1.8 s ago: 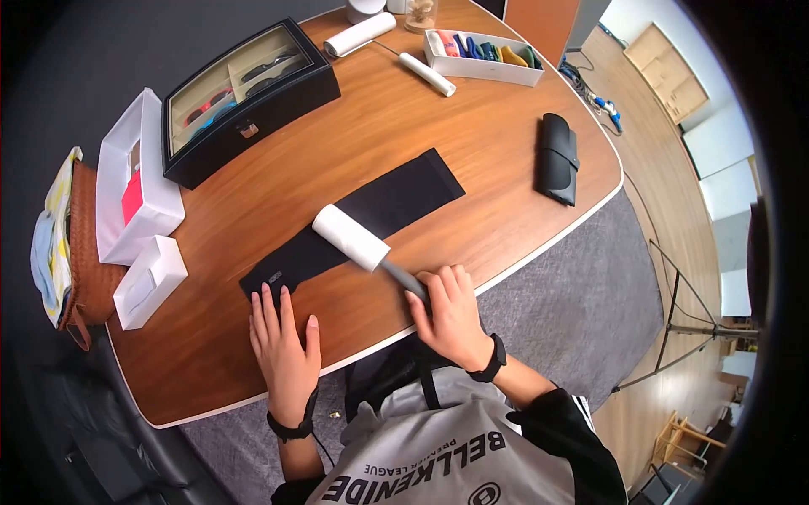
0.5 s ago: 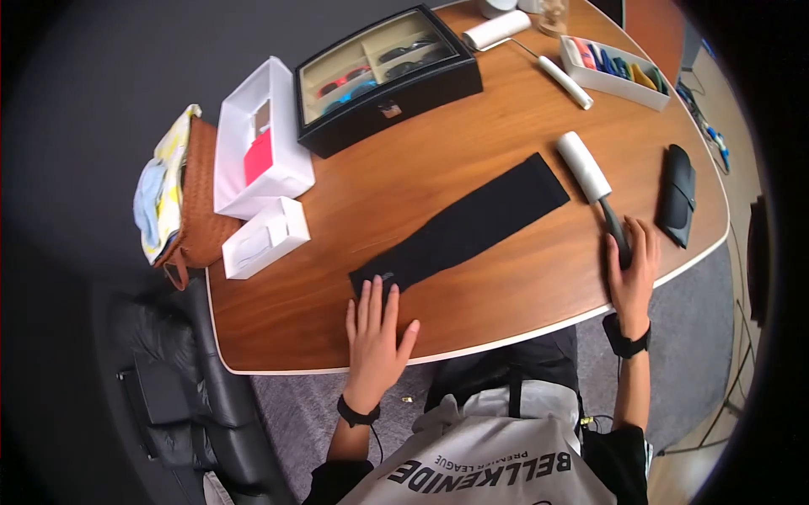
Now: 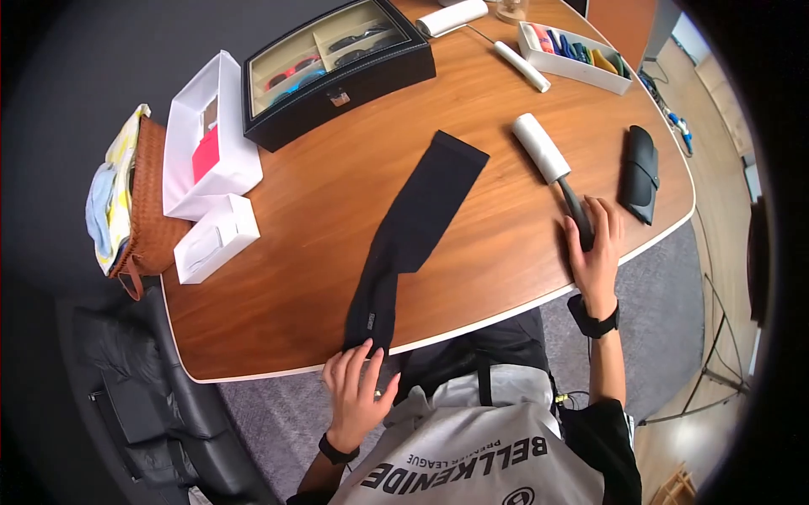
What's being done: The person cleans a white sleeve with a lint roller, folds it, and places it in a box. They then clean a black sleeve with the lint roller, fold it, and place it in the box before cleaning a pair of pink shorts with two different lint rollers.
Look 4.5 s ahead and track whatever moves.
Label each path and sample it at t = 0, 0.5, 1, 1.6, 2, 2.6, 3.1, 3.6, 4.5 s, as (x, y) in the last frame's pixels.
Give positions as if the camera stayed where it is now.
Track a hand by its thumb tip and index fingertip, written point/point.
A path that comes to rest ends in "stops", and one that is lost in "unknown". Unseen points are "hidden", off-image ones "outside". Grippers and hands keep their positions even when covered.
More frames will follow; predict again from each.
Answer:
black arm sleeve: (408, 236) (403, 243) (428, 281) (437, 302) (426, 267) (424, 250) (423, 246) (422, 246) (417, 239)
left hand: (390, 375)/(374, 346) (366, 366)/(365, 356) (405, 402)/(403, 396) (428, 385)/(433, 372) (412, 283)/(396, 295) (403, 245)/(402, 240) (398, 238)/(396, 234) (390, 210)/(383, 197) (394, 197)/(378, 178)
right hand: (574, 220)/(590, 198) (547, 265)/(559, 243) (435, 397)/(427, 373) (466, 390)/(458, 377) (442, 249)/(454, 256) (436, 213)/(447, 227) (435, 206)/(441, 215) (434, 197)/(439, 209) (432, 180)/(440, 173)

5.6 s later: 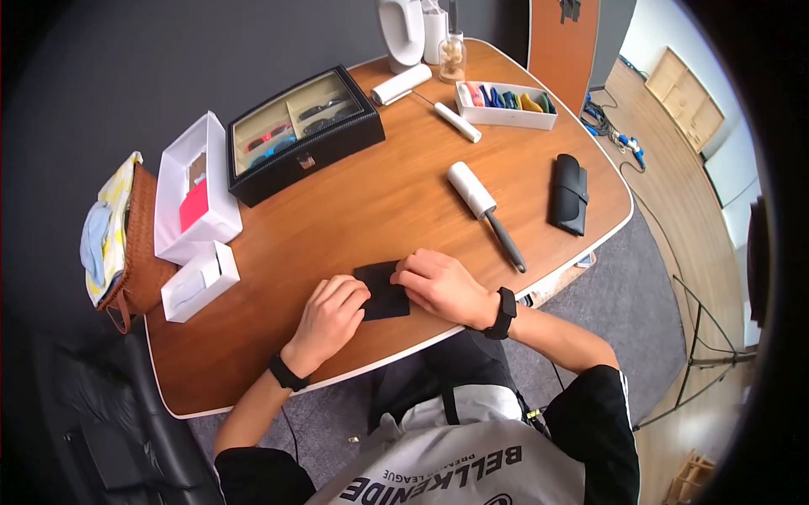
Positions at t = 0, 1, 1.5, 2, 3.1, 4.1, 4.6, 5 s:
black arm sleeve: (382, 290) (386, 320) (389, 339) (392, 304) (395, 324) (396, 328) (232, 295) (197, 264)
left hand: (360, 310)/(364, 298) (378, 369)/(375, 333) (375, 345)/(374, 326) (379, 304)/(374, 288) (389, 343)/(387, 327) (392, 334)/(375, 333) (229, 298)/(218, 283) (190, 266)/(185, 260)
right hand: (410, 291)/(397, 281) (421, 357)/(406, 335) (412, 336)/(401, 316) (407, 300)/(399, 278) (425, 349)/(409, 333) (424, 337)/(406, 328) (418, 336)/(410, 319) (419, 338)/(413, 324)

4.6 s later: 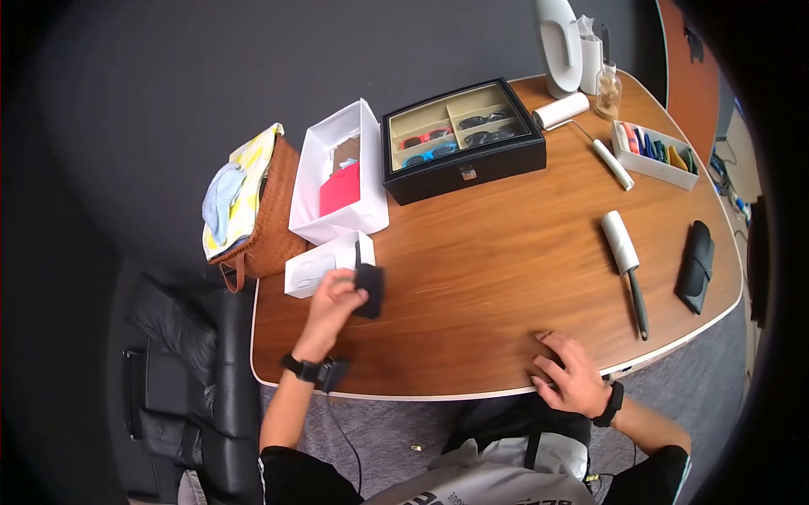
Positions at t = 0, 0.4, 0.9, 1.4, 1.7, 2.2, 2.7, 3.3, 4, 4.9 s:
black arm sleeve: (369, 290) (333, 247) (337, 256) (343, 259) (345, 258) (351, 259) stops
left hand: (365, 293)/(357, 276) (325, 248)/(320, 241) (330, 257)/(323, 247) (338, 264)/(333, 256) (339, 266)/(332, 260) (344, 264)/(344, 254) (351, 271)/(346, 277) (353, 264)/(351, 253) (352, 263)/(351, 250) (345, 254)/(345, 253)

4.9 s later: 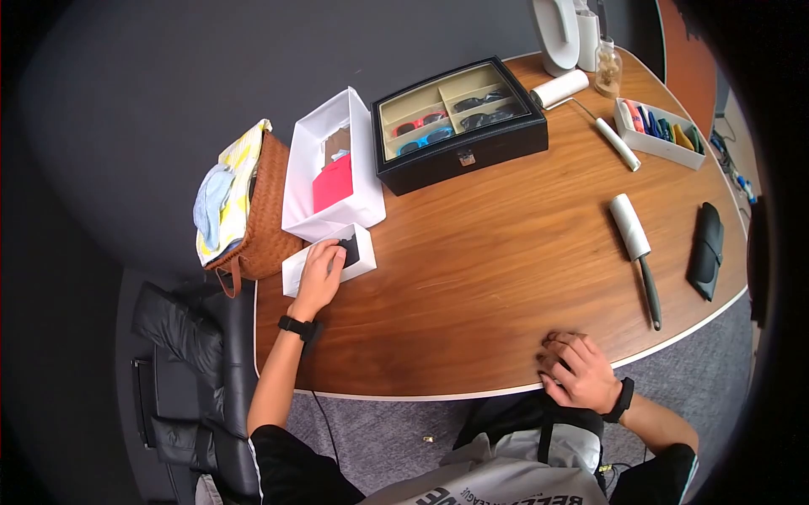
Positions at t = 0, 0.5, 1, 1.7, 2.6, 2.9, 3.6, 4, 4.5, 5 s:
black arm sleeve: hidden hidden hidden (343, 244) (520, 283) (526, 312) (528, 329) (530, 331) (521, 321) (514, 312)
left hand: (341, 252)/(342, 251) (350, 244)/(344, 248) (354, 246)/(352, 253) (336, 242)/(322, 240) (550, 303)/(554, 277) (564, 323)/(567, 304) (522, 338)/(528, 316) (494, 363)/(496, 353) (459, 328)/(458, 310) (434, 320)/(441, 305)
right hand: (547, 376)/(546, 363) (547, 375)/(545, 362) (547, 378)/(547, 364) (546, 375)/(544, 363) (568, 348)/(576, 327) (561, 345)/(578, 302) (598, 309)/(596, 310) (616, 299)/(611, 300) (621, 298)/(616, 299) (623, 295)/(620, 295)

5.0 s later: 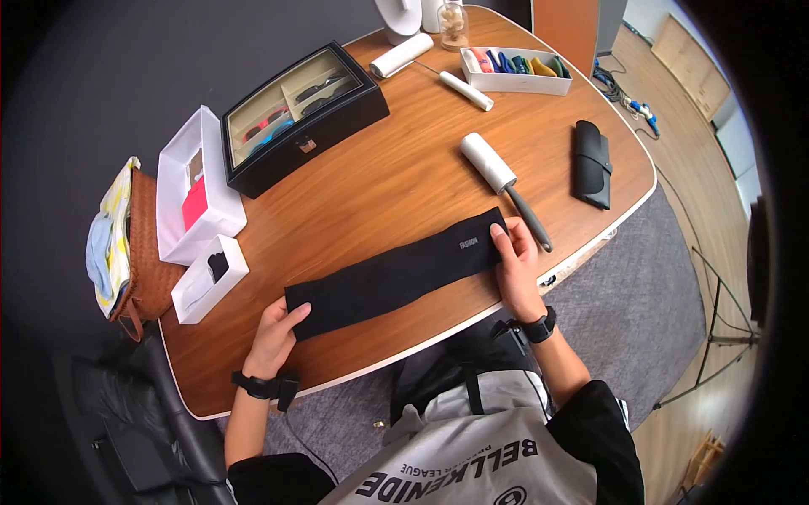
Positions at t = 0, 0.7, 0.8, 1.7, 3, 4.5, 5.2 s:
lint roller with gray handle: (504, 182) (504, 182) (504, 182) (510, 173) (495, 209) (498, 184) (470, 201)
black arm sleeve: (396, 278) (396, 276) (398, 275) (375, 239) stops
left hand: (306, 306)/(311, 289) (293, 309)/(285, 307) (295, 312)/(286, 305) (369, 313)/(360, 265) (405, 294)/(393, 248) unknown
right hand: (493, 227)/(491, 228) (484, 228)/(487, 225) (484, 229)/(489, 224) (519, 219)/(536, 186) (520, 234)/(513, 212) (518, 221)/(513, 194) (491, 240)/(483, 213)

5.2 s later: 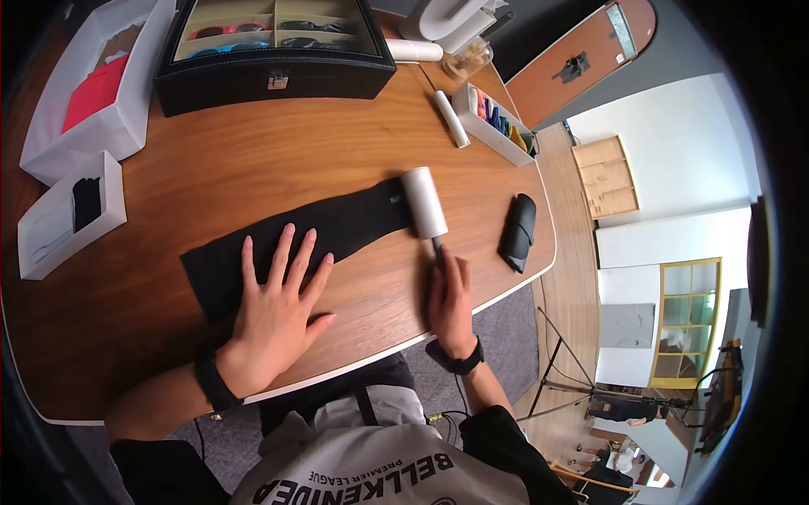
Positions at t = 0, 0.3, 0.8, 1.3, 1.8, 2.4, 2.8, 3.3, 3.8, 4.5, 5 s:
lint roller with gray handle: (432, 230) (454, 224) (402, 239) (445, 228) (431, 234) (424, 234) stops
right hand: (437, 273)/(441, 247) (454, 267)/(460, 242) (413, 286)/(414, 256) (445, 270)/(452, 243) (433, 278)/(441, 251) (434, 277)/(440, 257) (461, 289)/(466, 271) (483, 322)/(486, 307) (488, 329)/(489, 316) (464, 297)/(473, 276) (427, 268)/(438, 257)

